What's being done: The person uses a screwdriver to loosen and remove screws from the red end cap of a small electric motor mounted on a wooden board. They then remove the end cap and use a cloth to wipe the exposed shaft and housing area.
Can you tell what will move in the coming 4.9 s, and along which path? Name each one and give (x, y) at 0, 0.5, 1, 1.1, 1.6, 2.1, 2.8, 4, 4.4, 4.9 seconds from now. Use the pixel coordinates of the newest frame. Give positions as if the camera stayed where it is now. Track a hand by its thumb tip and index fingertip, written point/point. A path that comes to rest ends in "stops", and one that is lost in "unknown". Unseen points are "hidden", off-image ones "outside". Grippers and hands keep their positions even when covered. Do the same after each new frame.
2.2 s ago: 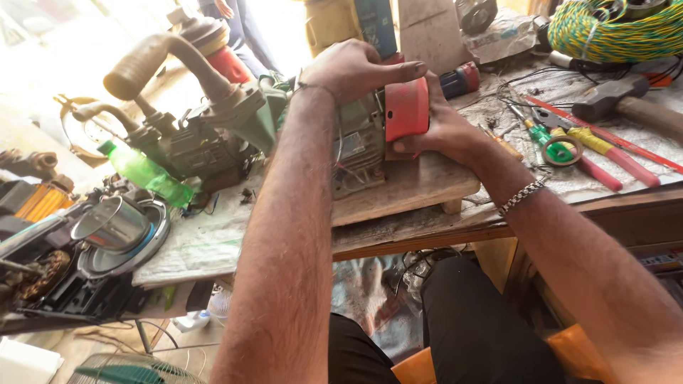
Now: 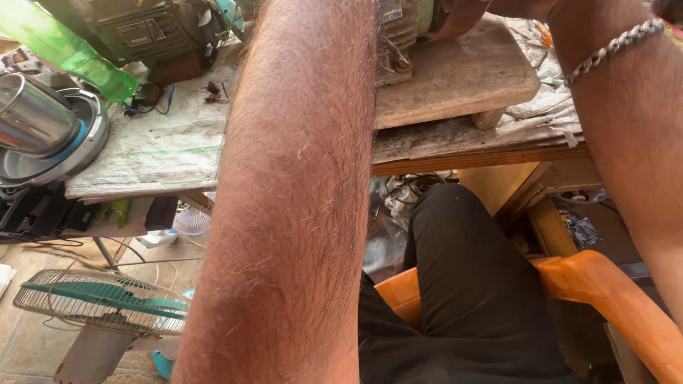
red motor end cap: (461, 16) (454, 22) outside outside outside outside outside stops
right hand: outside/(464, 2) outside/(462, 4) outside outside outside outside outside outside outside outside

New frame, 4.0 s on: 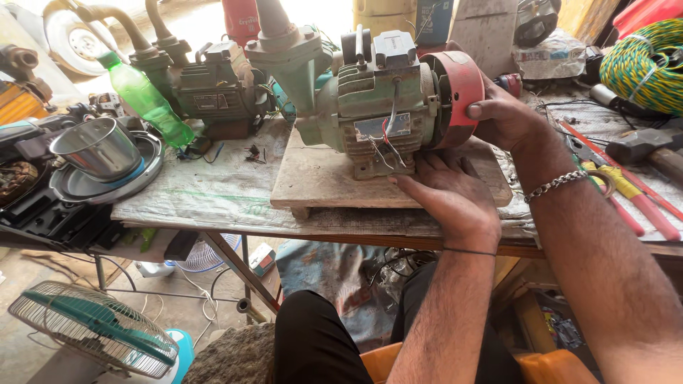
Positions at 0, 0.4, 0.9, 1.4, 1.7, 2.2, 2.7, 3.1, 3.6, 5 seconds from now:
left hand: (394, 177)/(413, 131) (396, 174)/(413, 130) (387, 175)/(409, 129) (384, 174)/(410, 134) (386, 177)/(412, 129) (386, 171)/(415, 131) (410, 169)/(432, 158) (385, 182)/(373, 165) (386, 185)/(375, 169) (391, 180)/(390, 168)
right hand: (471, 114)/(427, 60) (462, 114)/(461, 48) (467, 117)/(432, 54) (471, 109)/(440, 51) (467, 110)/(433, 54) (472, 106)/(433, 57) (472, 94)/(487, 48) (401, 159)/(416, 165) (407, 161)/(418, 154) (408, 161)/(419, 157)

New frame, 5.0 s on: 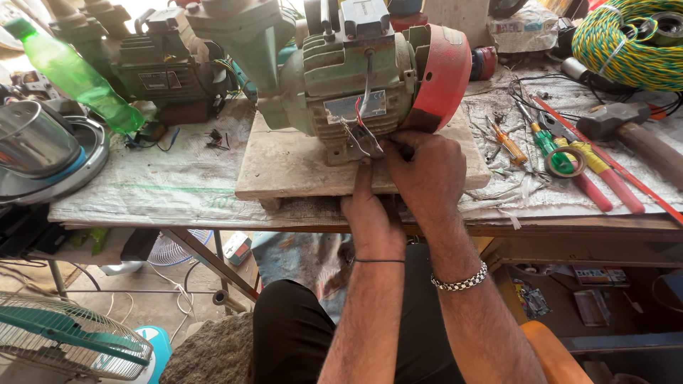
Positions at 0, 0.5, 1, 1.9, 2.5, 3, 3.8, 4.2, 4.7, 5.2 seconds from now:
left hand: (366, 164)/(364, 151) (367, 164)/(359, 153) (369, 164)/(356, 153) (368, 165)/(354, 156) (368, 165)/(355, 153) (366, 164)/(355, 152) (366, 166)/(358, 151) (366, 166)/(358, 154) (366, 166)/(357, 151) (364, 168)/(351, 160)

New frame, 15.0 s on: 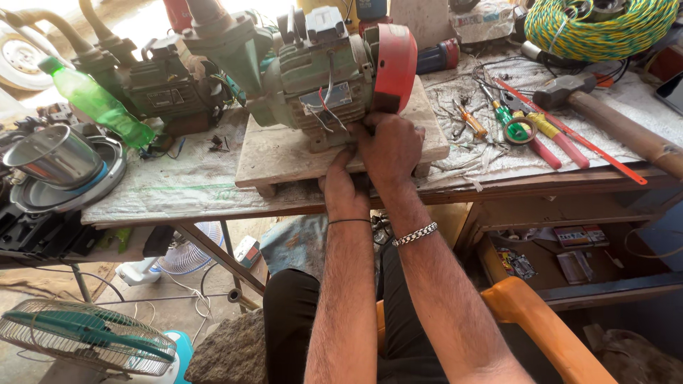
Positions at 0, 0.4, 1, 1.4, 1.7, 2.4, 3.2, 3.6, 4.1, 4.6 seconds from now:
left hand: (351, 148)/(347, 140) (353, 148)/(347, 142) (353, 151)/(338, 150) (349, 154)/(355, 146) (368, 169)/(364, 151) (370, 173)/(361, 146) (353, 152)/(347, 142) (351, 153)/(338, 149) (350, 152)/(341, 142) (352, 154)/(343, 140)
right hand: (351, 125)/(365, 127) (353, 128)/(367, 127) (356, 124)/(366, 124) (376, 135)/(371, 130) (385, 129)/(366, 128) (377, 140)/(387, 139) (371, 138)/(379, 133) (372, 143)/(378, 135) (360, 148)/(361, 141) (357, 146)/(347, 130)

